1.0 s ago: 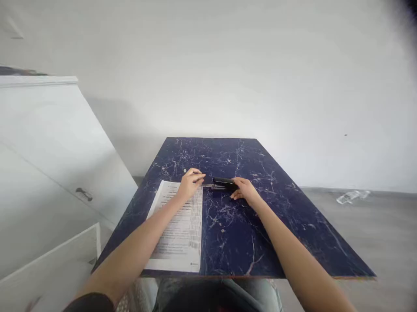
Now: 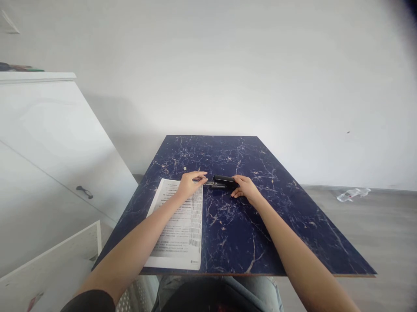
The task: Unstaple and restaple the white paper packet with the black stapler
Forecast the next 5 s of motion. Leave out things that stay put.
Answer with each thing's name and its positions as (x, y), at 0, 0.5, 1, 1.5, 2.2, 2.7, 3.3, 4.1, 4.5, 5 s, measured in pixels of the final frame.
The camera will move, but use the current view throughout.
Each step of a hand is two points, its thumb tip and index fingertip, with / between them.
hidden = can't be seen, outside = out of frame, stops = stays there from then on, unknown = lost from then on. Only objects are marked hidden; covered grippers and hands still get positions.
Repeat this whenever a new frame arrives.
black stapler: (225, 181) (225, 182) (224, 182) (225, 181) (225, 181) (224, 182) (225, 182) (224, 182) (223, 182) (271, 194)
left hand: (207, 179)/(208, 174) (208, 184)/(209, 176) (208, 184)/(208, 176) (207, 185)/(208, 177) (201, 178)/(203, 175) (204, 180)/(206, 176) (209, 184)/(212, 178) (209, 179)/(207, 183) (208, 178)/(201, 188) (208, 179)/(202, 189)
right hand: (233, 177)/(230, 179) (233, 177)/(230, 179) (233, 177)/(231, 179) (233, 177)/(231, 179) (233, 177)/(231, 179) (233, 176)/(231, 178) (236, 172)/(231, 177) (229, 177)/(233, 175) (222, 183)/(217, 175) (267, 192)/(263, 186)

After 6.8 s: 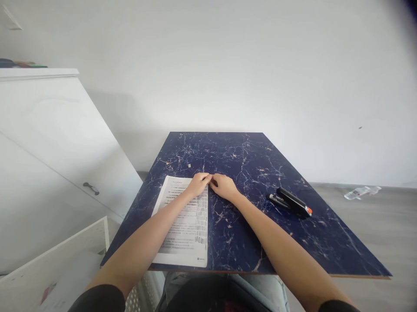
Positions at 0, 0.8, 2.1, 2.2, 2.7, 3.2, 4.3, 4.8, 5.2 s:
white printed paper packet: (182, 220) (182, 220) (187, 215) (193, 211) (211, 192) (211, 192) (210, 173) (215, 166) (214, 165)
left hand: (213, 175)/(206, 184) (210, 172)/(203, 181) (204, 162)/(198, 173) (201, 161)/(195, 172) (203, 173)/(199, 182) (201, 171)/(196, 181) (193, 164)/(194, 167) (201, 167)/(202, 165) (200, 167)/(201, 164)
right hand: (211, 181)/(213, 184) (208, 184)/(207, 181) (211, 186)/(211, 178) (216, 183)/(215, 177) (233, 165)/(232, 168) (227, 167)/(226, 172) (226, 173)/(227, 172) (231, 168)/(230, 166) (231, 168)/(230, 167)

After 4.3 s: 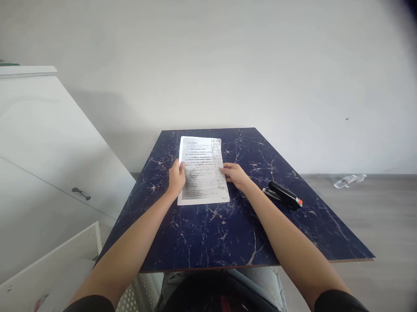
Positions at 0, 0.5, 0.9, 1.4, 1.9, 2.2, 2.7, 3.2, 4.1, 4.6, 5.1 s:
black stapler: (283, 195) (283, 195) (283, 195) (283, 195) (283, 195) (283, 195) (283, 195) (279, 194) (240, 185) stops
white printed paper packet: (202, 171) (206, 163) (206, 162) (207, 164) (207, 163) (206, 163) (205, 162) (205, 162) (204, 162) (206, 164) (207, 164)
left hand: (184, 163)/(186, 166) (193, 165)/(194, 163) (192, 165)/(193, 162) (192, 166)/(194, 162) (193, 166)/(194, 163) (192, 165)/(194, 162) (192, 165)/(193, 162) (192, 165)/(193, 162) (191, 165)/(193, 162) (193, 166)/(195, 162) (194, 167)/(196, 164)
right hand: (219, 169)/(219, 169) (223, 164)/(223, 163) (223, 164)/(222, 164) (226, 169)/(225, 166) (230, 170)/(227, 167) (232, 167)/(228, 166) (271, 172)/(267, 170) (274, 193)/(277, 185) (238, 185)/(233, 177) (233, 167)/(233, 170) (229, 167)/(229, 172)

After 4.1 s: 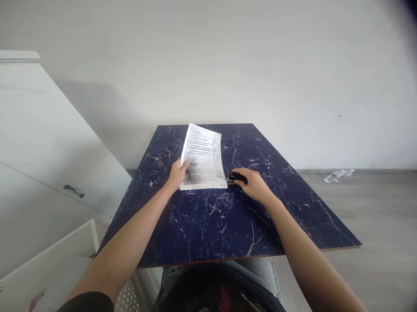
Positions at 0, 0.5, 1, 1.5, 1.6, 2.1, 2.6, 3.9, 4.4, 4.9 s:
right hand: (237, 180)/(232, 173) (232, 162)/(232, 166) (228, 163)/(228, 167) (227, 165)/(226, 169) (226, 165)/(226, 169) (226, 166)/(225, 170) (224, 167)/(225, 172) (222, 168)/(223, 171) (220, 169)/(220, 169) (222, 171)/(221, 171)

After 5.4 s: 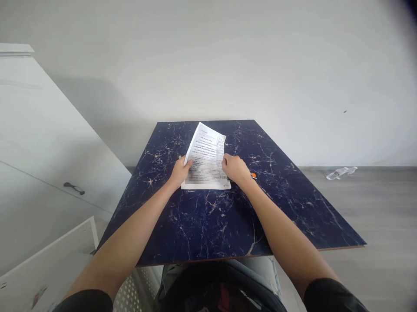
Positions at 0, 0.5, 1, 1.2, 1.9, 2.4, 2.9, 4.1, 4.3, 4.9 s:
white printed paper packet: (206, 157) (206, 157) (206, 157) (206, 157) (206, 157) (201, 152) (200, 153) (166, 213) (165, 215) (168, 213)
left hand: (193, 160)/(195, 157) (192, 160)/(195, 156) (192, 160)/(194, 157) (192, 160)/(195, 156) (192, 160)/(195, 156) (187, 156)/(187, 152) (186, 153)/(187, 150) (168, 188)/(169, 181) (180, 191)/(178, 186) (200, 185)/(202, 185)
right hand: (225, 161)/(225, 163) (233, 159)/(230, 163) (243, 158)/(240, 162) (244, 158)/(242, 162) (235, 160)/(233, 163) (229, 155)/(230, 156) unknown

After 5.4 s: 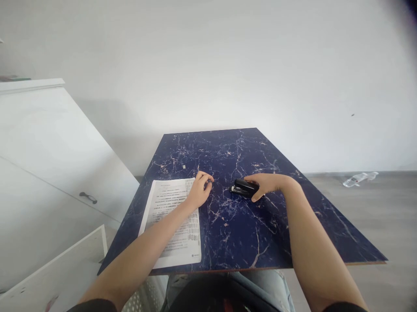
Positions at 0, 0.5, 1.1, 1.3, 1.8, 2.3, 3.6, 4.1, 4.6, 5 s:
black stapler: (246, 188) (227, 179) (214, 172) (216, 172) (219, 172) (216, 172) (221, 178) (222, 184) stops
left hand: (210, 183)/(214, 182) (217, 186)/(217, 177) (209, 176)/(208, 174) (196, 169)/(203, 170) (193, 171)/(201, 168) (189, 170)/(200, 169) (188, 168)/(190, 172) (194, 170)/(196, 167) (198, 170)/(199, 169) (211, 182)/(205, 180)
right hand: (255, 201)/(247, 190) (226, 186)/(230, 182) (224, 165)/(218, 170) (226, 166)/(222, 169) (229, 164)/(225, 169) (221, 168)/(221, 168) (223, 185)/(227, 181) (225, 191)/(227, 188) (225, 196)/(226, 189) (219, 188)/(213, 177)

